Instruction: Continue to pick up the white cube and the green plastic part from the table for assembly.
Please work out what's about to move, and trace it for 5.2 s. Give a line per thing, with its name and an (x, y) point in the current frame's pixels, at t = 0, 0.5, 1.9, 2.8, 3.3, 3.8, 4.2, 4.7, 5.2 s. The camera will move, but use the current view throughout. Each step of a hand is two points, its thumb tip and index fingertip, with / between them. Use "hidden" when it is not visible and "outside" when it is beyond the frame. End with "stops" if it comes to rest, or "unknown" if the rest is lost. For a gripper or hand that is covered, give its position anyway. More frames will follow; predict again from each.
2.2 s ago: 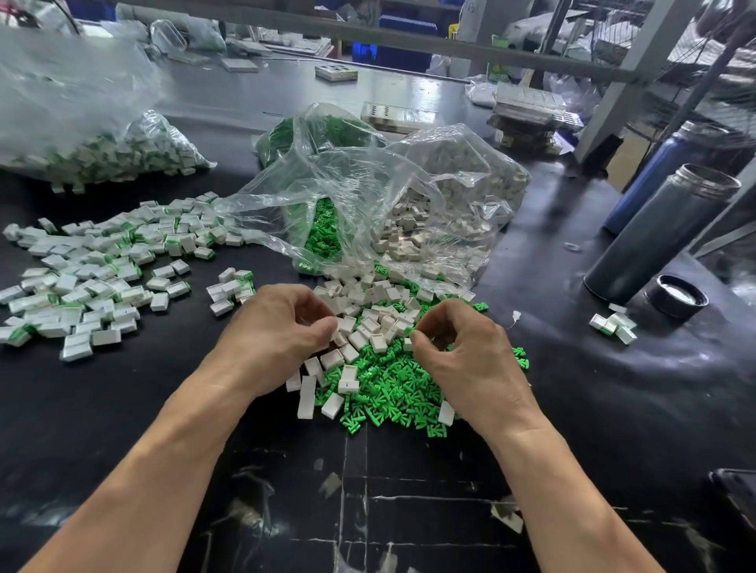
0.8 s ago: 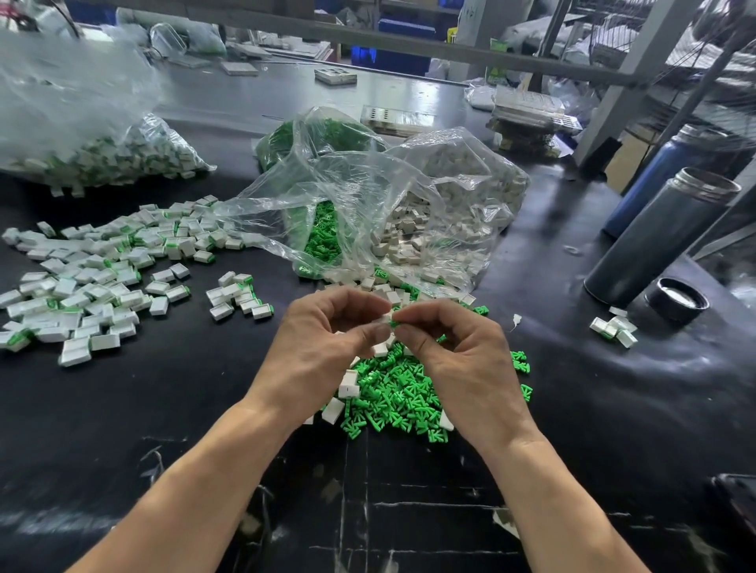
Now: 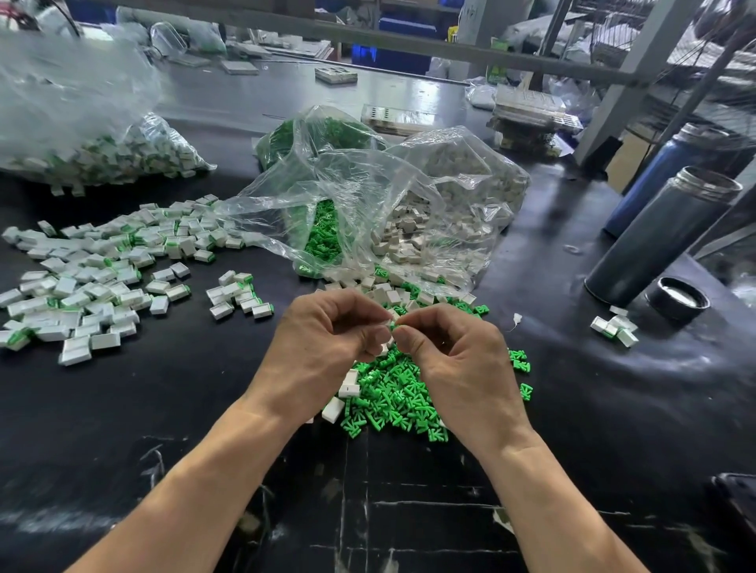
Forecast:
white plastic cube: (387, 326) (389, 335) (394, 326) (392, 321) (395, 334) (394, 331) (392, 317) (419, 327) (420, 328)
green plastic clip: (392, 327) (393, 338) (400, 326) (398, 320) (399, 335) (399, 325) (399, 317) (425, 326) (425, 326)
left hand: (385, 334)/(391, 323) (382, 345)/(391, 335) (388, 339)/(399, 320) (387, 329)/(394, 318) (391, 347)/(402, 332) (379, 341)/(394, 328) (387, 327)/(393, 313) (426, 333)/(422, 327) (431, 334)/(430, 328)
right hand: (394, 333)/(395, 331) (395, 341)/(395, 342) (397, 330)/(399, 316) (398, 324)/(399, 325) (403, 340)/(401, 341) (396, 340)/(395, 333) (409, 315)/(399, 314) (431, 294)/(388, 343) (442, 306)/(390, 314)

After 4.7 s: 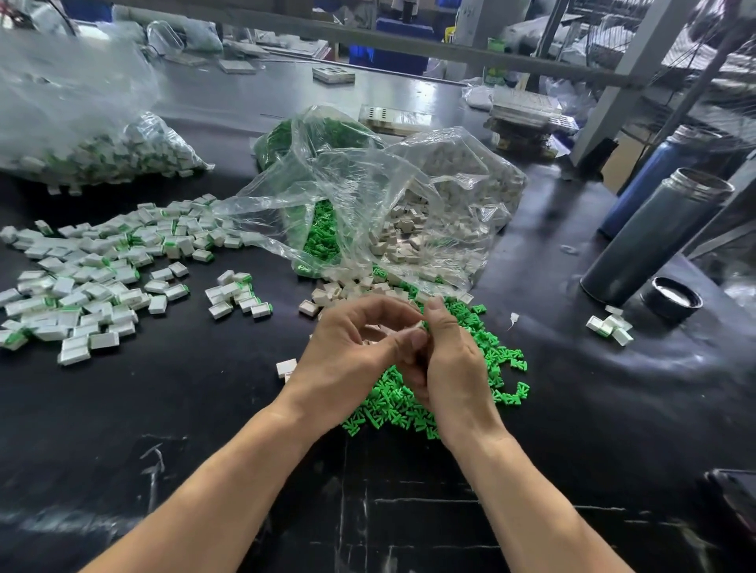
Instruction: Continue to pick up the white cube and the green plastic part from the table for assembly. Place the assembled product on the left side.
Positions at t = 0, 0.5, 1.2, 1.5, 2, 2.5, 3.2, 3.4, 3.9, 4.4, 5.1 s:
white plastic cube: (418, 326) (419, 327) (419, 322) (398, 310) (389, 320) hidden hidden hidden (253, 306) stops
green plastic clip: (424, 325) (424, 324) (424, 320) (404, 310) (396, 315) (282, 302) hidden hidden hidden (258, 299) (258, 299)
white plastic cube: (308, 308) (308, 308) (308, 308) (308, 308) (308, 308) (308, 308) (310, 307) (308, 307) (338, 291) (383, 311) (403, 317)
left hand: (425, 332)/(421, 326) (429, 333)/(428, 327) (423, 332)/(422, 323) (403, 318)/(400, 309) (398, 329)/(396, 313) (284, 302)/(278, 294) (316, 305)/(303, 291) (317, 307)/(302, 297) (346, 298)/(339, 279) (394, 318)/(393, 303) (409, 326)/(408, 310)
right hand: (430, 293)/(388, 342) (440, 305)/(388, 313) (440, 297)/(384, 309) (430, 294)/(410, 320) (401, 311)/(398, 322) (419, 308)/(416, 325) (431, 309)/(428, 327) (424, 331)/(428, 343) (388, 370)/(409, 370) (421, 314)/(420, 309) (416, 309)/(415, 309)

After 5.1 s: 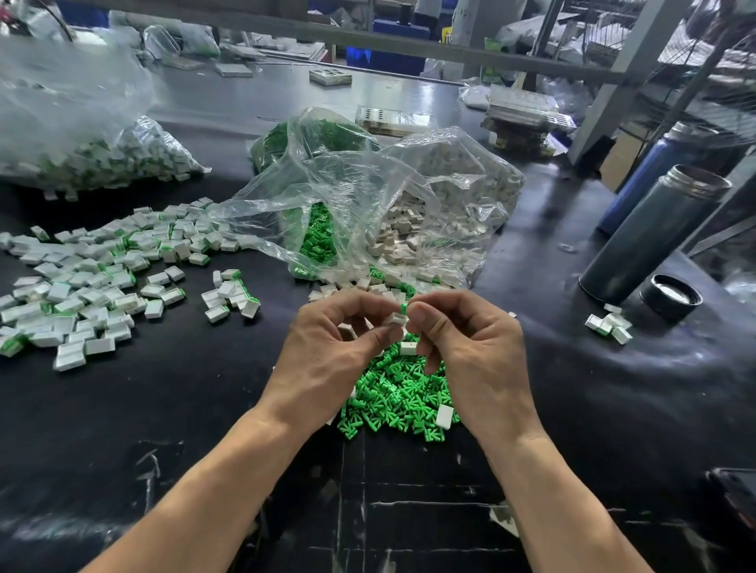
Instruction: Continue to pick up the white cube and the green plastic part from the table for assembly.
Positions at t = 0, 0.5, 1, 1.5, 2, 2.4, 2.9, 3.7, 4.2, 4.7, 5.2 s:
white plastic cube: (397, 319) (392, 321) (393, 323) (392, 332) (389, 340) (392, 318) (412, 329) (412, 327) (413, 326) (390, 313) (378, 324)
green plastic clip: (404, 308) (398, 319) (398, 321) (396, 335) (399, 326) (401, 318) (418, 327) hidden hidden (396, 311) (388, 319)
left hand: (404, 327)/(403, 311) (399, 328)/(397, 314) (395, 332)/(394, 322) (392, 344)/(395, 328) (390, 348)/(398, 331) (399, 330)/(396, 322) (423, 336)/(420, 325) (423, 332)/(421, 330) (422, 333)/(422, 331) (398, 322)/(392, 313) (393, 333)/(385, 318)
right hand: (411, 310)/(410, 310) (401, 320)/(403, 323) (405, 322)/(401, 322) (401, 335)/(399, 334) (399, 340)/(396, 342) (431, 288)/(402, 315) (424, 296)/(375, 327) (433, 301)/(377, 319) (432, 304)/(378, 313) (407, 300)/(399, 312) (400, 311)/(399, 321)

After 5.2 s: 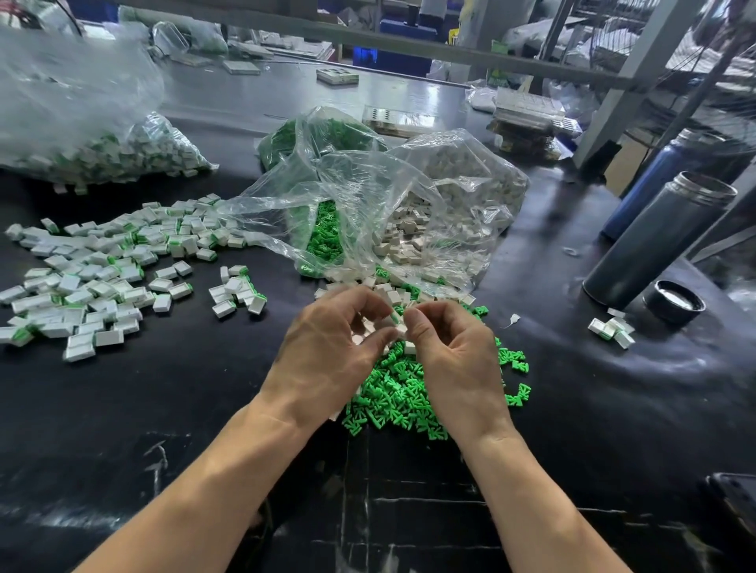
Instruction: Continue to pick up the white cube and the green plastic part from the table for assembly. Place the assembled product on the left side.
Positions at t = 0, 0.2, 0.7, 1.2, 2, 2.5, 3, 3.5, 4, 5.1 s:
white plastic cube: (385, 323) hidden hidden hidden (259, 305) stops
green plastic clip: (395, 318) hidden hidden hidden (263, 309) stops
white plastic cube: hidden hidden (328, 320) (331, 321) (374, 301) (397, 309) (396, 316) (396, 322) (392, 328) (393, 327)
green plastic clip: hidden hidden hidden hidden (405, 309) (409, 312) (408, 313) (406, 314) (397, 322) (399, 327)
left hand: (398, 331)/(391, 317) (323, 309)/(315, 300) (272, 297)/(267, 281) (333, 324)/(332, 321) (374, 305)/(372, 297) (399, 314)/(396, 308) (404, 321)/(409, 315) (401, 327)/(420, 311) (402, 335)/(410, 326) (399, 336)/(399, 328)
right hand: (406, 310)/(405, 319) (415, 308)/(415, 318) (419, 314)/(419, 325) (402, 352)/(411, 354) (409, 325)/(406, 310) (420, 312)/(417, 305) (408, 317)/(405, 317) (416, 314)/(409, 311) (402, 323)/(399, 318) (400, 326)/(400, 325)

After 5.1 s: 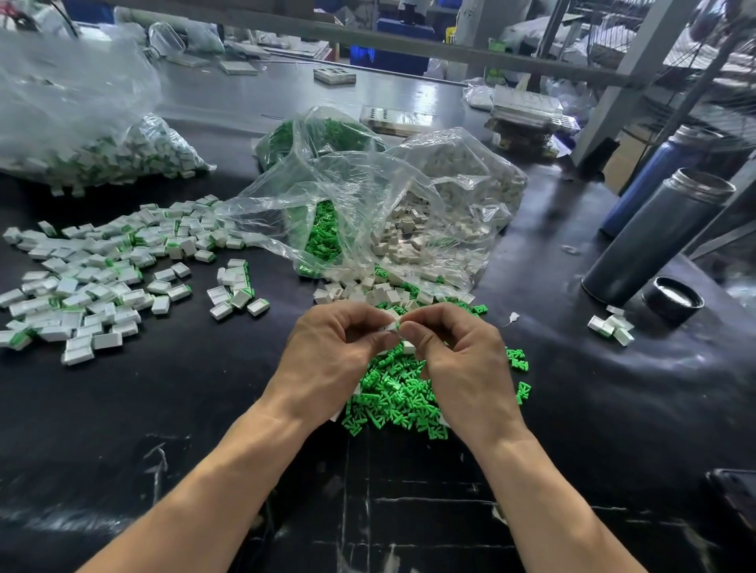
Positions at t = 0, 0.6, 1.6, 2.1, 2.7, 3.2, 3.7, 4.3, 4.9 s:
white plastic cube: (392, 327) (391, 329) (419, 325) (418, 324) (416, 323) (416, 322) (392, 311) (389, 319) hidden
green plastic clip: (398, 327) hidden (426, 324) (423, 322) hidden hidden (397, 309) (397, 313) (259, 301)
left hand: (399, 336)/(398, 328) (391, 342)/(397, 332) (423, 334)/(424, 327) (430, 332)/(427, 324) (424, 329)/(425, 324) (426, 329)/(425, 323) (401, 320)/(397, 312) (398, 328)/(396, 314) (256, 302)/(255, 294)
right hand: (400, 326)/(400, 325) (395, 332)/(394, 331) (438, 288)/(399, 348) (435, 304)/(384, 327) (435, 305)/(387, 324) (437, 305)/(389, 319) (406, 303)/(401, 315) (406, 308)/(405, 323) (421, 316)/(421, 335)

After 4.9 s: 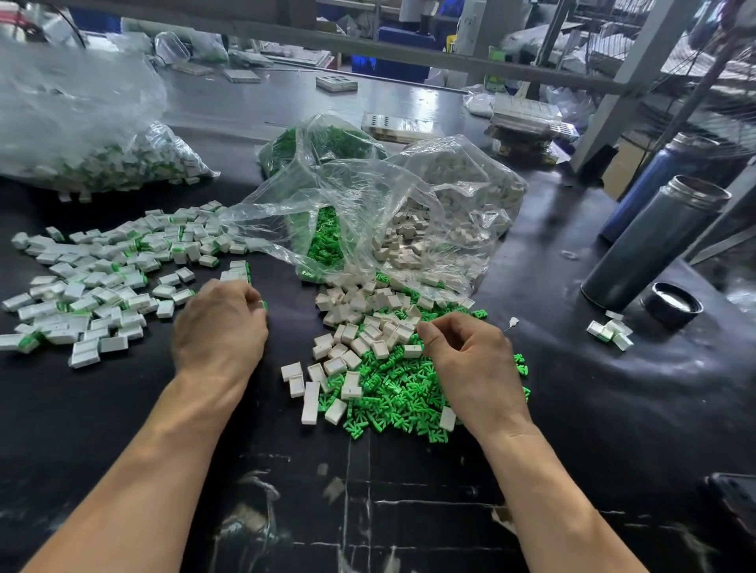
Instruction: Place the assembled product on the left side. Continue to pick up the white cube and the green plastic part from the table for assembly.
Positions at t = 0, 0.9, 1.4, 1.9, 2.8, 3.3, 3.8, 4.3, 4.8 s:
white plastic cube: (323, 340) (326, 338) (376, 314) (389, 320) (394, 324) (393, 333) (391, 336) (408, 327) (412, 325)
green plastic clip: hidden hidden (401, 316) (398, 319) (400, 323) (397, 333) (406, 329) (415, 325) (418, 323)
left hand: (259, 306)/(258, 298) (339, 327)/(326, 332) (380, 320)/(373, 314) (389, 329)/(381, 321) (398, 333)/(395, 325) (387, 343)/(393, 333) (383, 342)/(392, 333) (410, 334)/(407, 330) (415, 335)/(414, 331)
right hand: (422, 320)/(421, 339) (378, 364)/(375, 358) (400, 327)/(403, 320) (397, 328)/(400, 316) (404, 327)/(401, 329) (402, 337)/(399, 333) (399, 340)/(393, 335) (426, 296)/(390, 357) (429, 301)/(379, 307)

